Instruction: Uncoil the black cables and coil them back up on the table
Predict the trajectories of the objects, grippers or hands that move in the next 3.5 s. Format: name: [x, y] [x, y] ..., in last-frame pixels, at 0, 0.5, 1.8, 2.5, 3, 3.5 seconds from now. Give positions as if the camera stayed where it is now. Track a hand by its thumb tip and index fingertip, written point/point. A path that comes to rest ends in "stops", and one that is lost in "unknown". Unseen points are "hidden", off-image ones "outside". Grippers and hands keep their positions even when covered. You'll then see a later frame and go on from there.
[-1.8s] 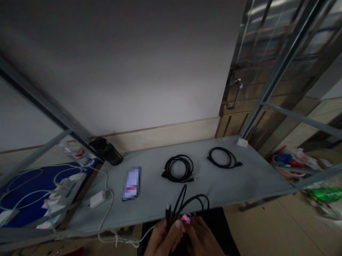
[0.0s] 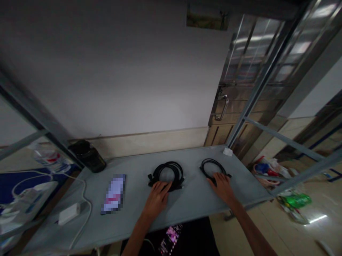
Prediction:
black cable: [213, 170] [222, 174] [222, 177] [168, 209] [166, 196] [181, 199]
left hand: [166, 192]/[173, 182] [170, 184]/[172, 178] [164, 212]/[167, 204] [159, 239]/[157, 227] [91, 228]/[99, 218] [71, 233]/[80, 229]
right hand: [209, 178]/[212, 178] [213, 183]/[213, 182] [216, 184]/[214, 182] [174, 228]/[171, 221] [234, 197]/[227, 202] [274, 205]/[265, 207]

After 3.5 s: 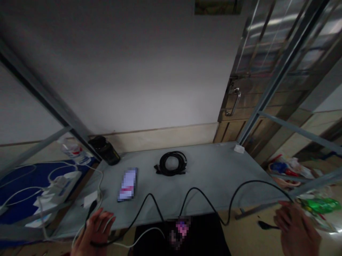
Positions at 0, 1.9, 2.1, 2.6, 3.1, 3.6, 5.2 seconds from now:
black cable: [190, 192] [175, 209] [175, 201] [174, 162] [172, 163] [178, 172] [179, 173]
left hand: [93, 214]/[100, 212] [163, 207]/[172, 207] [162, 195]/[171, 197] [168, 159]/[166, 162] [163, 165]/[160, 160] [169, 169]/[166, 165] [165, 165]/[165, 168]

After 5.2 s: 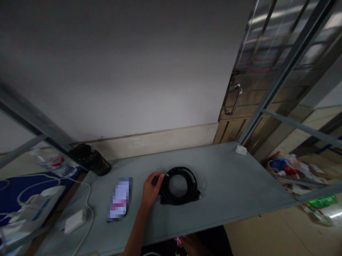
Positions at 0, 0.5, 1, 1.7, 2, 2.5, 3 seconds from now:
black cable: hidden hidden hidden hidden hidden [202, 183] [225, 170]
black cable: [179, 184] [180, 183] [179, 184] [180, 183] [183, 186] [203, 181] [225, 169]
black cable: hidden hidden hidden hidden hidden [202, 184] [225, 171]
left hand: [163, 175]/[163, 176] [162, 174]/[162, 176] [161, 174]/[161, 176] [166, 177]/[166, 177] [167, 180]/[169, 178] [154, 204]/[156, 196] [150, 208]/[153, 202]
right hand: outside/[176, 243] outside/[186, 235] [205, 244]/[199, 229] unknown

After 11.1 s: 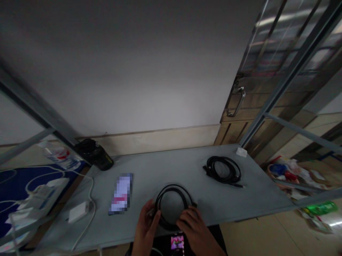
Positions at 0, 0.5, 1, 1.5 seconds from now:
black cable: [173, 206] [176, 201] [173, 191] [173, 191]
left hand: [161, 212]/[154, 202] [168, 224]/[173, 216] [164, 209]/[164, 199] [164, 210]/[164, 201]
right hand: [183, 228]/[175, 226] [196, 209]/[193, 197] [191, 210]/[190, 193] [191, 208]/[190, 192]

